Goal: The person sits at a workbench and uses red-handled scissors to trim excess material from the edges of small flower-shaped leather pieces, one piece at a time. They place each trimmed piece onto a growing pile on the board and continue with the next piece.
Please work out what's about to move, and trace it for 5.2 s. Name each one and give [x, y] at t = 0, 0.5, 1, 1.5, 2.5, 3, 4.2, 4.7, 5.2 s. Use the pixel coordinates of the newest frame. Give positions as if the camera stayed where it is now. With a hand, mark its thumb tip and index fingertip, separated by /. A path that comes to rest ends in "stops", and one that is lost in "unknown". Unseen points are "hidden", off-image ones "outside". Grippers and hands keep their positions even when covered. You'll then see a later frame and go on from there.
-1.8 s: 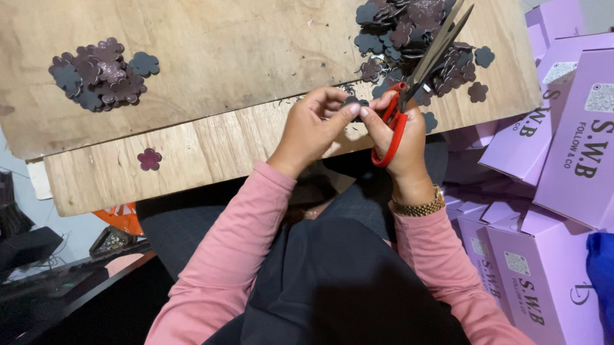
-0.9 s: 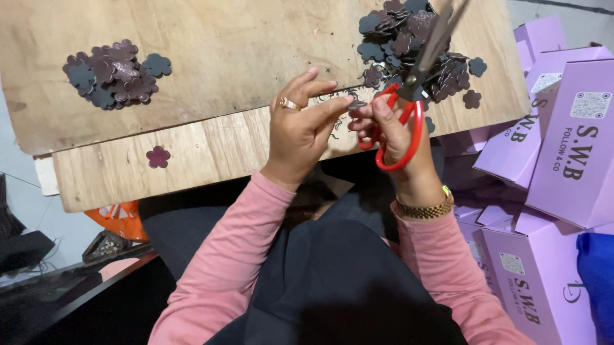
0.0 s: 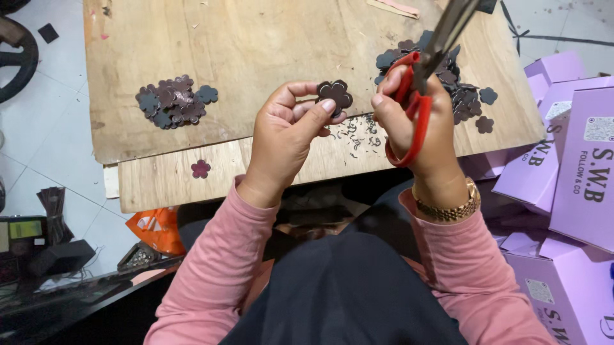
red-handled scissors: [421, 72] [359, 156] [345, 166] [341, 168] [338, 165] [339, 162] [333, 169] stops
dark brown leather flower piece: [334, 97] [327, 120] [333, 124] [332, 127] [324, 126] [326, 123] [315, 134] stops
left hand: [325, 104]/[323, 91] [319, 128]/[318, 115] [325, 136]/[312, 116] [327, 139]/[311, 119] [320, 137]/[302, 125] [325, 138]/[327, 141] [309, 145]/[312, 148] stops
right hand: [376, 97]/[389, 92] [332, 185]/[335, 154] [324, 194]/[322, 150] [323, 194]/[317, 152] [330, 179]/[326, 181] [335, 176]/[328, 183] [337, 192]/[331, 194] [340, 188]/[334, 198] [337, 192]/[326, 192]

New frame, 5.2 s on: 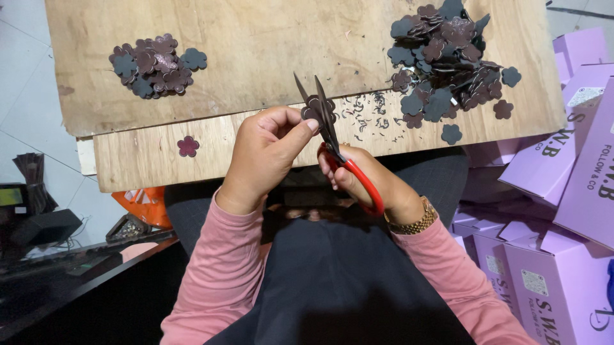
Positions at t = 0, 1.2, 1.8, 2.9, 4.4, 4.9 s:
red-handled scissors: [335, 149] [383, 100] [400, 81] [336, 147] [340, 144] [339, 140]
left hand: [312, 123]/[314, 128] [327, 125]/[323, 115] [309, 104]/[316, 101] [318, 118]/[305, 92] [325, 127]/[319, 121] [325, 117]/[322, 112]
right hand: [340, 175]/[326, 173] [334, 124]/[346, 109] [344, 105]/[357, 97] [320, 175]/[316, 151] [342, 165]/[324, 165] [341, 161]/[321, 157]

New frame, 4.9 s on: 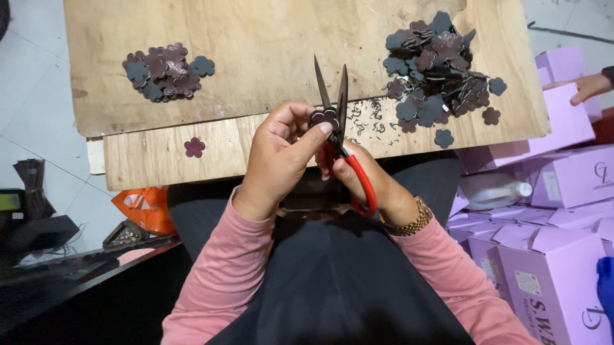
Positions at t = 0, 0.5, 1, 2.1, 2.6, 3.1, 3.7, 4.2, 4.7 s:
red-handled scissors: [338, 146] [341, 143] [340, 145] [338, 150] [329, 152] [325, 154] [323, 157] stops
dark brown leather flower piece: [324, 119] [330, 118] [331, 123] [325, 125] [302, 122] [293, 117] [303, 120] [300, 123] [299, 126]
left hand: [325, 124]/[322, 120] [328, 123]/[323, 124] [329, 127]/[323, 134] [324, 130]/[323, 132] [302, 124]/[304, 122] [296, 120]/[296, 115] [306, 130]/[293, 109] [302, 133]/[286, 109] [301, 136]/[285, 109]
right hand: [341, 165]/[321, 162] [341, 163]/[320, 160] [341, 168]/[315, 164] [333, 166]/[319, 164] [323, 179]/[309, 156] [316, 183]/[309, 162] [319, 183]/[306, 167] [324, 185]/[306, 169] [325, 185]/[317, 184]

